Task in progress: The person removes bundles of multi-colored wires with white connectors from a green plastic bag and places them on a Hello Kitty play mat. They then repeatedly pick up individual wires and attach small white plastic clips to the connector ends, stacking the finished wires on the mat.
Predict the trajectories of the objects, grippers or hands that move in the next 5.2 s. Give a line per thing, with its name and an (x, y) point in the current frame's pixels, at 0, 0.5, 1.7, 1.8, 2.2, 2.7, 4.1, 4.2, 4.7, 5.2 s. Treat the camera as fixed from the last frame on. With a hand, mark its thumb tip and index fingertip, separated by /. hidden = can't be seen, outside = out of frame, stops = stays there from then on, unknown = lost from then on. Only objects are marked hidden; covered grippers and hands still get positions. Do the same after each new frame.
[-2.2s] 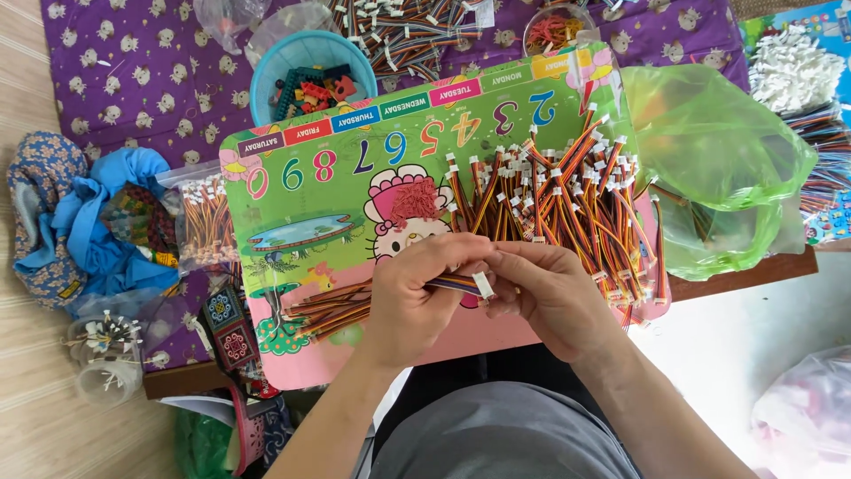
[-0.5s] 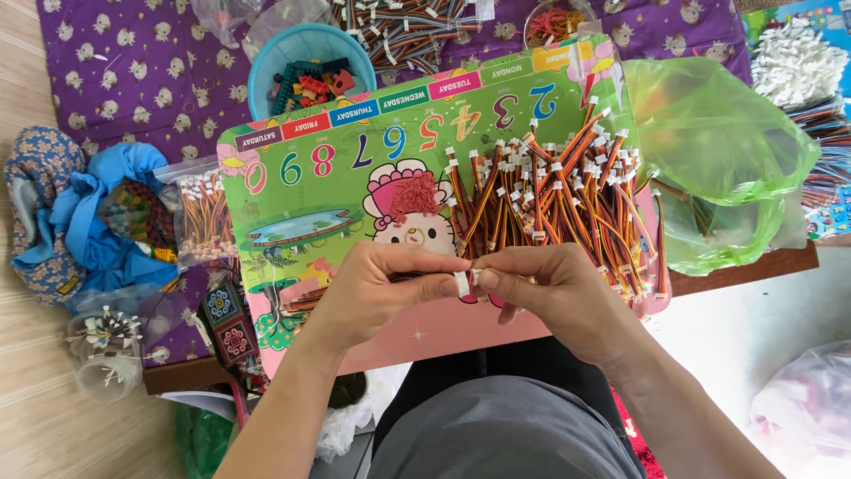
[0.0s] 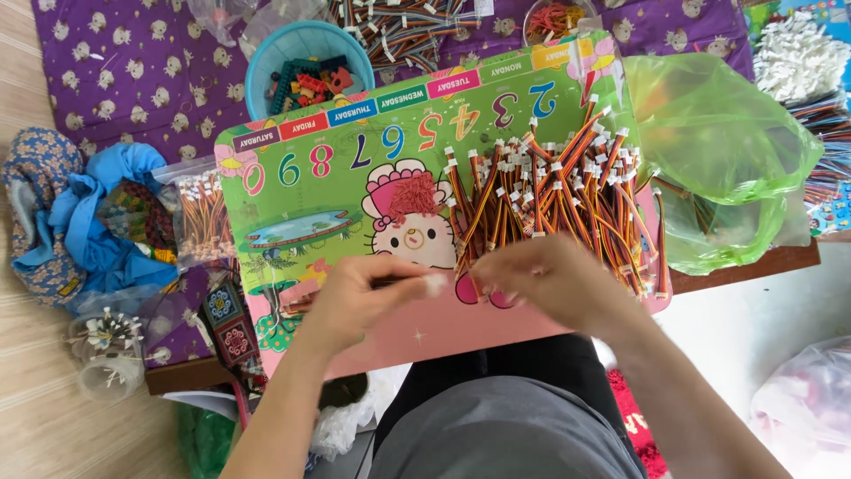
multicolored ribbon cable with wide white connector: (415, 281) (359, 254) (452, 286) (452, 288) (445, 293) (441, 287) (401, 240) (412, 243) (471, 284) (461, 295)
red-yellow-black wire with white connectors: hidden (551, 226) (407, 268) (407, 268) (418, 299) (418, 287) (299, 284) stops
red-yellow-black wire with white connectors: hidden hidden hidden hidden hidden hidden (621, 250) (574, 259) (431, 256) (452, 282)
left hand: (426, 290)/(427, 275) (364, 255)/(364, 244) (467, 271)/(480, 258) (467, 270)/(481, 261) (468, 313)/(475, 263) (453, 287)/(456, 272) (414, 249)/(419, 217) (424, 250)/(438, 226) (476, 283)/(502, 248) (475, 312)/(508, 255)
right hand: (498, 267)/(483, 267) (550, 191)/(558, 186) (485, 265)/(481, 248) (485, 265)/(475, 261) (484, 271)/(469, 265) (475, 274)/(461, 270) (657, 211)/(652, 190) (660, 226)/(648, 204) (515, 266)/(520, 237) (511, 273)/(495, 273)

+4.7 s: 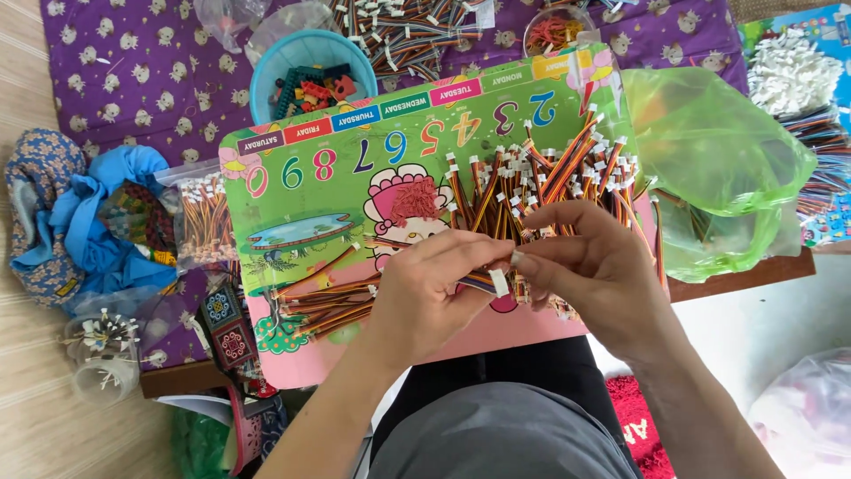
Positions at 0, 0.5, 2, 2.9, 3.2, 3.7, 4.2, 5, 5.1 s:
multicolored ribbon cable with wide white connector: (479, 281) (469, 291) (399, 226) (444, 275) (455, 288) (451, 299) (430, 285) (382, 223) (390, 219)
red-yellow-black wire with white connectors: (439, 253) (459, 278) hidden hidden hidden hidden hidden hidden hidden
red-yellow-black wire with white connectors: hidden hidden (572, 254) (431, 265) (414, 248) (434, 273) (414, 286) hidden hidden
red-yellow-black wire with white connectors: hidden hidden hidden hidden hidden hidden hidden (626, 240) (644, 235)
left hand: (483, 280)/(510, 245) (481, 309)/(515, 252) (398, 232)/(403, 220) (446, 283)/(478, 254) (458, 282)/(489, 258) (486, 311)/(495, 265) (476, 298)/(481, 276) (392, 233)/(389, 218) (390, 224)/(392, 213)
right hand: (522, 264)/(527, 236) (518, 271)/(501, 272) (588, 223)/(583, 210) (486, 276)/(482, 237) (494, 278)/(484, 263) (497, 278)/(479, 281) (481, 293)/(468, 290) (608, 201)/(616, 198) (644, 197)/(641, 181)

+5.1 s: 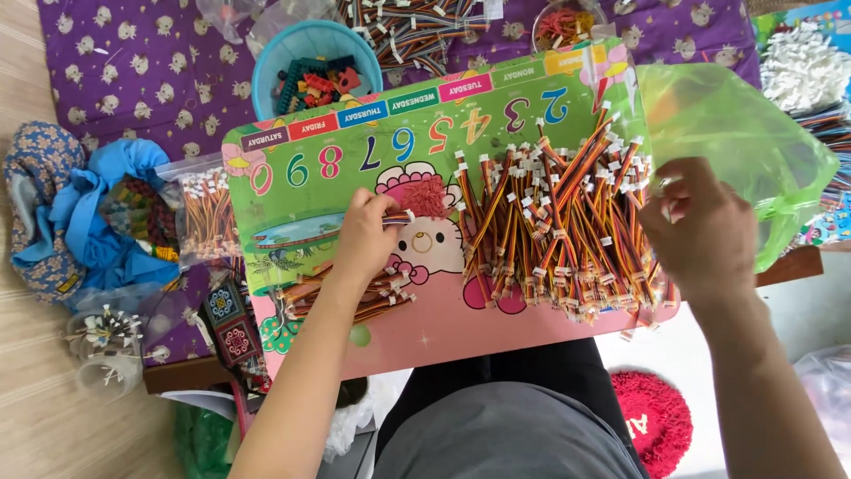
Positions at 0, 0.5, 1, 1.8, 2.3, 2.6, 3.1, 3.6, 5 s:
multicolored ribbon cable with wide white connector: (396, 218) (391, 207) (413, 215) (522, 293) (505, 299) (497, 298) (492, 289) (361, 271) (397, 211)
red-yellow-black wire with white connectors: (658, 239) (686, 243) (730, 247) (499, 276) (479, 290) (465, 291) (457, 291) hidden hidden
left hand: (396, 224)/(397, 212) (402, 211)/(401, 202) (435, 222)/(442, 206) (517, 280)/(558, 259) (536, 339)/(549, 276) (519, 307)/(532, 276) (514, 302)/(523, 276) (385, 283)/(378, 257) (407, 224)/(403, 214)
right hand: (658, 200)/(656, 184) (722, 228)/(709, 219) (735, 216)/(747, 233) (566, 280)/(557, 255) (547, 286)/(524, 284) (542, 293)/(522, 291) (523, 296)/(502, 295) (669, 194)/(672, 176) unknown

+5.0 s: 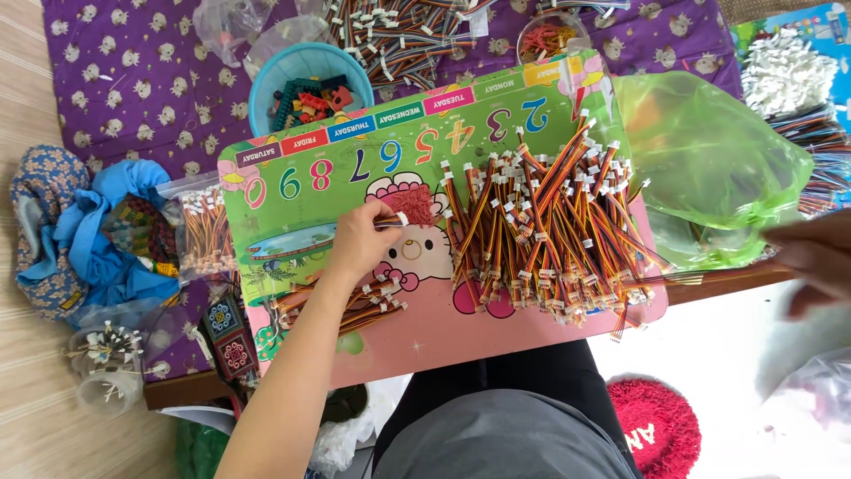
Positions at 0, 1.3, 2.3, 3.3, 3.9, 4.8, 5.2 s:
multicolored ribbon cable with wide white connector: (390, 221) (453, 286) (358, 275) (381, 203) (358, 200) (414, 268) (426, 272)
red-yellow-black wire with white connectors: hidden hidden (533, 156) (525, 132) (535, 154) (417, 223) (388, 231)
left hand: (399, 233)/(395, 224) (476, 301)/(485, 267) (374, 282)/(371, 260) (381, 211)/(375, 205) (369, 207)/(370, 212) (449, 268)/(452, 243) (439, 281)/(452, 253)

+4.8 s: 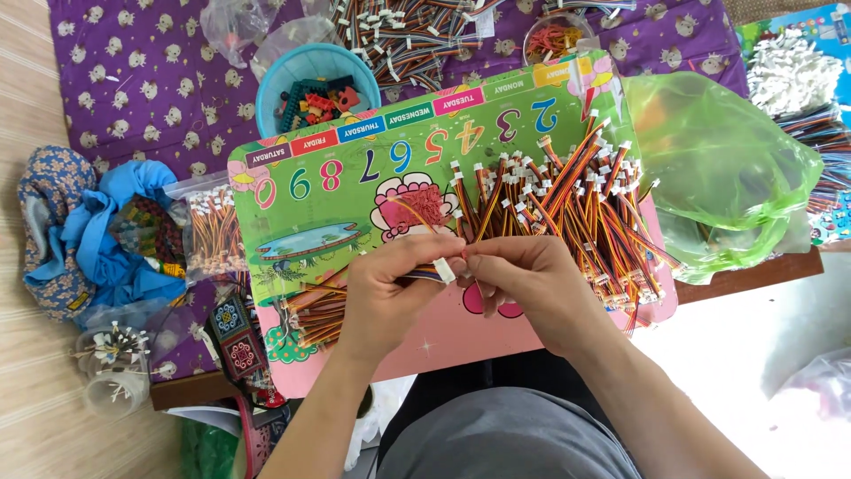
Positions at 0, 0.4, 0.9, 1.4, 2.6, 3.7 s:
multicolored ribbon cable with wide white connector: (425, 271) (438, 276) (438, 287) (448, 281) (383, 221) (393, 218)
red-yellow-black wire with white connectors: (428, 226) (400, 234) (408, 257) (412, 283) hidden hidden
red-yellow-black wire with white connectors: hidden hidden hidden hidden (575, 241) (429, 277)
left hand: (461, 272)/(464, 246) (451, 284)/(464, 257) (459, 274)/(474, 263) (464, 287)/(474, 263) (369, 220)/(379, 210) (401, 226)/(411, 205)
right hand: (466, 264)/(455, 265) (473, 278)/(468, 234) (477, 271)/(462, 267) (484, 280)/(468, 278) (574, 202)/(584, 213) (450, 221)/(446, 231)

